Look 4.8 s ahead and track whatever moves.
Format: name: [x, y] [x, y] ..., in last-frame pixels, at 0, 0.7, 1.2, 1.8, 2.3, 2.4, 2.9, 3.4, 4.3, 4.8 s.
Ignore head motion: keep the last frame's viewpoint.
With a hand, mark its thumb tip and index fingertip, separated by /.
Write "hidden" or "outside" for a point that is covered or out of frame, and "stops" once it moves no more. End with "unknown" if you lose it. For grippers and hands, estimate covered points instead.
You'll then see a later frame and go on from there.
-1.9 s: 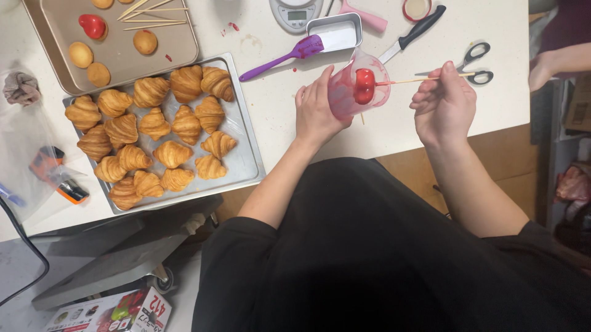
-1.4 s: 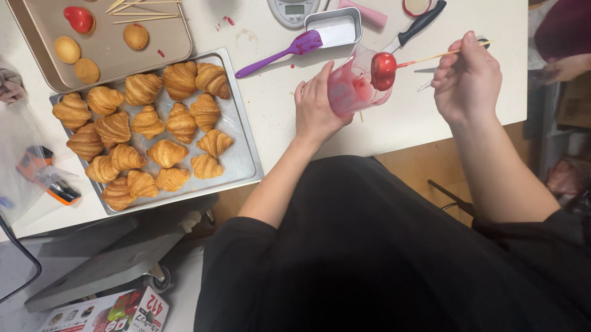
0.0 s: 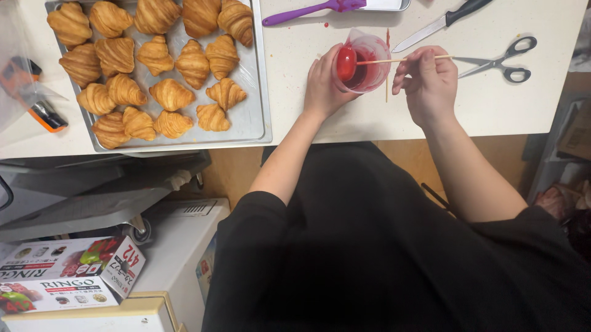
translucent plastic measuring cup of red glaze: [361, 66] [362, 66] [363, 75] [357, 76] stops
red glazed heart-shaped treat on a wooden skewer: [347, 64] [353, 56] [372, 60] [363, 61] [364, 62] [364, 66] [364, 68] [362, 72] [365, 67] [369, 76]
left hand: [365, 92]/[339, 45] [364, 92]/[339, 45] [367, 101]/[337, 53] [343, 114]/[323, 67] [355, 99]/[344, 59] [356, 102]/[346, 61] [356, 102]/[348, 66] [358, 98]/[350, 69] [345, 93]/[338, 67] [354, 119]/[328, 51]
right hand: [430, 51]/[415, 60] [440, 51]/[423, 59] [468, 36]/[448, 52] [457, 43]/[436, 54] [460, 45]/[437, 58] [460, 46]/[437, 60] [459, 50]/[435, 63] [455, 49]/[432, 63] [455, 49]/[433, 62] [457, 58]/[436, 69]

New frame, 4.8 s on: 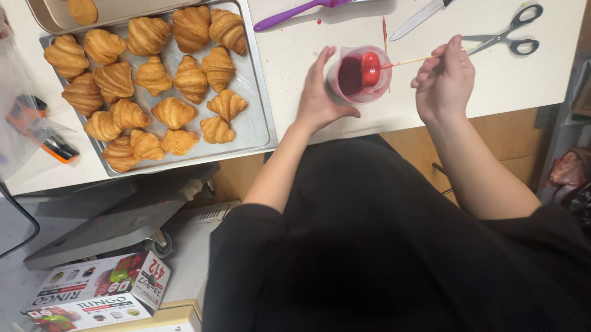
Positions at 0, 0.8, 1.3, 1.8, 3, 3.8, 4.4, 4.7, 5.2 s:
translucent plastic measuring cup of red glaze: [359, 75] [393, 79] [369, 74] [360, 73] [356, 69] [356, 69] [356, 69] [353, 66] [350, 67]
red glazed heart-shaped treat on a wooden skewer: [370, 68] [403, 71] [374, 74] [374, 68] [355, 60] [366, 57] [345, 56] [331, 46] [347, 49]
left hand: [359, 114]/[324, 48] [379, 103]/[376, 44] [368, 94]/[337, 43] [368, 90]/[334, 46] [354, 109]/[336, 69] [352, 101]/[339, 65] [358, 103]/[330, 50] [356, 98]/[334, 47] [351, 103]/[330, 42]
right hand: [462, 38]/[440, 53] [419, 63]/[406, 70] [474, 52]/[447, 65] [477, 44]/[453, 57] [454, 36]/[434, 52] [460, 49]/[441, 60] [431, 53]/[417, 63] [418, 52]/[402, 61] [440, 61]/[423, 68]

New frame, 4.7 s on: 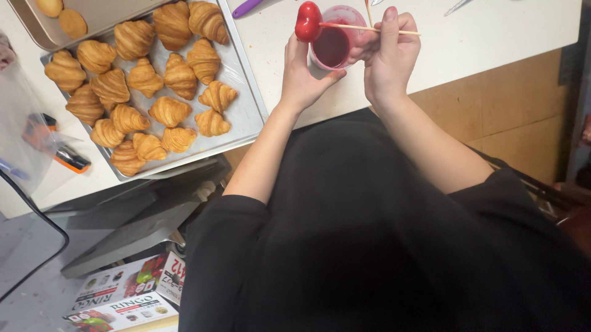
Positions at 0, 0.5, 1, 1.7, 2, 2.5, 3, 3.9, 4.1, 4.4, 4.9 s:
translucent plastic measuring cup of red glaze: [337, 41] [335, 42] [329, 43] [332, 44] [332, 43] [331, 46] [333, 49] [337, 53] stops
red glazed heart-shaped treat on a wooden skewer: [308, 22] [327, 24] [318, 53] [314, 52] [327, 43] [316, 44] [310, 46] [311, 46] [310, 48] [311, 49] [314, 51]
left hand: [345, 74]/[314, 23] [341, 79]/[310, 19] [338, 79]/[308, 19] [343, 75]/[313, 15] [344, 77]/[311, 18] [346, 67]/[299, 15] [349, 71]/[295, 25] [351, 71]/[299, 27] stops
right hand: [397, 13]/[384, 26] [423, 19]/[408, 31] [398, 4]/[385, 22] outside outside [373, 30]/[369, 32] [350, 45]/[348, 41] [351, 55]/[345, 50] [347, 58]/[341, 52] [343, 59]/[339, 54] [343, 60]/[340, 55]

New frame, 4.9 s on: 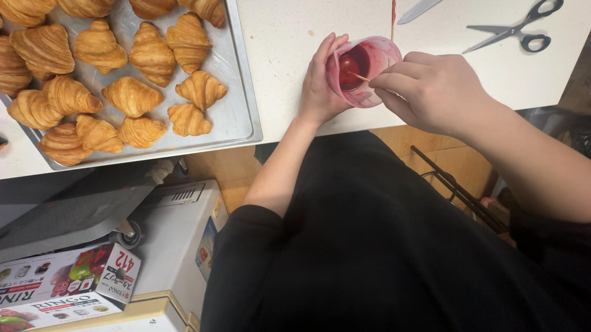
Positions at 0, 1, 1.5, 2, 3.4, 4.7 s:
translucent plastic measuring cup of red glaze: [364, 73] [361, 71] [356, 70] [353, 70] [367, 78] [359, 84]
red glazed heart-shaped treat on a wooden skewer: [350, 72] [351, 68] hidden hidden hidden [373, 74]
left hand: [372, 94]/[331, 36] [373, 92]/[332, 34] [373, 96]/[332, 35] [374, 98]/[333, 35] [376, 86]/[364, 46] [363, 101]/[336, 48]
right hand: [381, 91]/[379, 85] [395, 84]/[394, 78] [376, 78]/[382, 78] [382, 79]/[386, 82] [373, 98]/[382, 92] [428, 101]/[420, 100]

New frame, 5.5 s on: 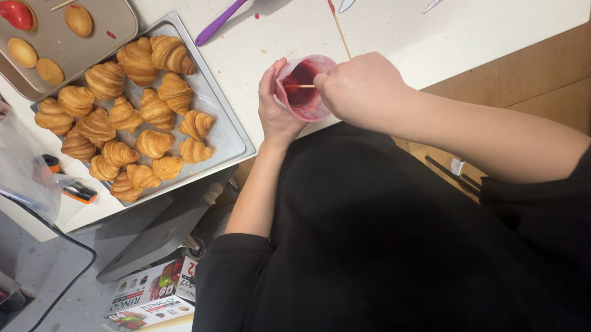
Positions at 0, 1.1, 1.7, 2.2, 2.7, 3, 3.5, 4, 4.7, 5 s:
translucent plastic measuring cup of red glaze: [305, 89] [299, 87] [308, 83] [317, 83] [308, 84] [302, 81] [315, 81] [296, 91] [293, 84] [318, 93]
red glazed heart-shaped treat on a wooden skewer: [292, 86] hidden hidden [316, 82] [301, 82] [301, 78] [305, 84] [300, 86] [293, 82] [313, 89]
left hand: [321, 96]/[271, 68] [326, 102]/[273, 68] [328, 104]/[293, 59] [324, 103]/[293, 59] [319, 99]/[269, 63] [319, 98]/[263, 62] [329, 101]/[277, 63] [310, 102]/[269, 67] [313, 101]/[255, 64] [322, 103]/[284, 70]
right hand: [336, 95]/[339, 91] [312, 98]/[311, 90] [325, 98]/[326, 92] [344, 83]/[348, 85] [361, 82]/[358, 84] [363, 82]/[360, 82] [358, 84]/[363, 83] [322, 90]/[332, 95] [355, 89]/[356, 94] [352, 93]/[359, 94]

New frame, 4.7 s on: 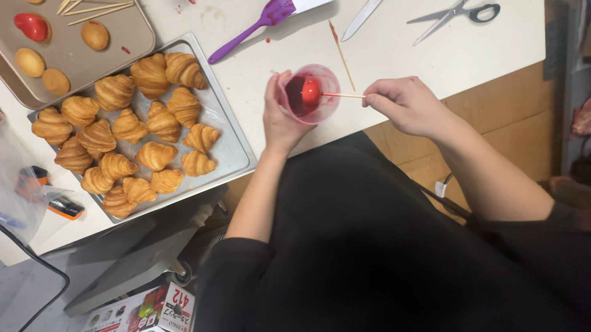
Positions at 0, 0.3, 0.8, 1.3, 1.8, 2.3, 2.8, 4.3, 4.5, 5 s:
translucent plastic measuring cup of red glaze: [308, 95] [332, 103] [325, 106] [319, 97] [343, 99] [332, 93] [325, 86] stops
red glazed heart-shaped treat on a wooden skewer: [310, 91] [328, 99] [326, 104] [323, 96] [325, 95] [328, 93] [326, 85] [323, 85] [309, 91] [310, 88]
left hand: [324, 112]/[275, 74] [334, 114]/[304, 80] [327, 113]/[305, 81] [332, 113]/[284, 76] [347, 116]/[326, 74] [336, 108]/[304, 67] [339, 102]/[287, 65] stops
right hand: [369, 99]/[368, 105] [366, 103]/[371, 105] [345, 110]/[353, 113] [382, 106]/[377, 110] [358, 105]/[367, 106] [365, 105]/[365, 103] [388, 98]/[385, 105] [379, 58]/[389, 58] [364, 52]/[382, 51] [375, 66]/[385, 69]

